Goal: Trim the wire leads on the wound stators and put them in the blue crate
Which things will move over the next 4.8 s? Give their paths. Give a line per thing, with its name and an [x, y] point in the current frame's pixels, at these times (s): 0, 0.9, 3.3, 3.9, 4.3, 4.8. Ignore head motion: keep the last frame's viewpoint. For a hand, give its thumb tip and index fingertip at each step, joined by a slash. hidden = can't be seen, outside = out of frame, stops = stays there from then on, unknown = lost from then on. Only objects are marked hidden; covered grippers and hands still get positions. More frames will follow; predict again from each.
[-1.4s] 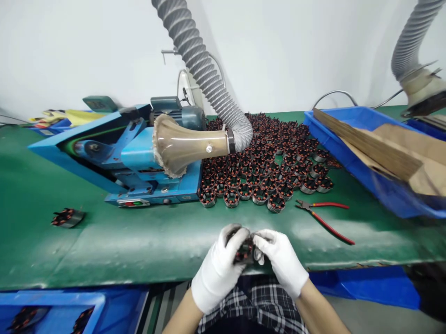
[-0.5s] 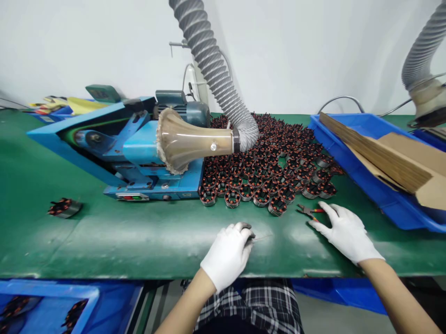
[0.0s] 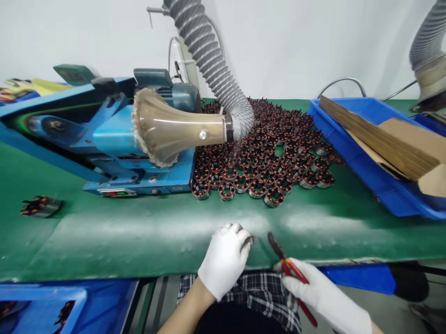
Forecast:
copper-wound stator: [242, 242] [241, 242] [215, 195] stops
copper-wound stator: [42, 207] [42, 207] [164, 231] [241, 239] stops
red-handled cutting pliers: [289, 268] [271, 269] [306, 216] stops
left hand: [249, 238]/[250, 242] [248, 242]/[250, 244] [158, 243]/[166, 230] [244, 252]/[242, 222] [246, 252]/[236, 222] [250, 260]/[240, 220]
right hand: [282, 271]/[277, 268] [260, 267]/[258, 271] [247, 231]/[246, 216] [245, 231]/[247, 231] [260, 249]/[261, 236] [259, 242]/[254, 227]

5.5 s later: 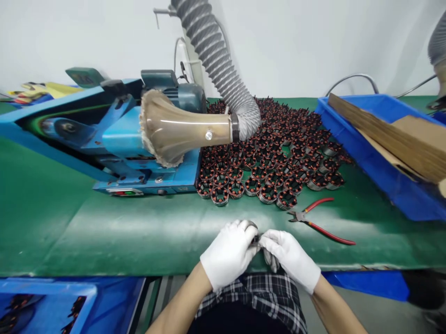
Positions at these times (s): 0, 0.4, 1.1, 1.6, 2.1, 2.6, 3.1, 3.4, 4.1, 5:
copper-wound stator: [251, 238] [250, 237] [243, 238] [250, 256] [245, 244] [240, 248] [243, 242] [242, 242] [253, 239] [249, 245]
red-handled cutting pliers: [314, 218] [314, 218] [314, 218] [314, 218] [314, 218] [314, 218] [314, 218] [314, 218] [309, 279] [285, 282]
left hand: [257, 245]/[258, 241] [256, 243]/[260, 244] [247, 256]/[249, 226] [251, 258]/[257, 237] [248, 260]/[255, 230] [250, 265]/[254, 244] [245, 255]/[251, 234] [248, 260]/[251, 230] [259, 241]/[260, 244] [256, 245]/[257, 247]
right hand: [258, 238]/[267, 254] [297, 224]/[293, 228] [271, 239]/[257, 234] [270, 243]/[275, 255] [270, 241]/[266, 240] [268, 239]/[263, 249] [264, 240]/[260, 246] [306, 225]/[298, 223] [300, 283]/[294, 277] [274, 274]/[268, 276]

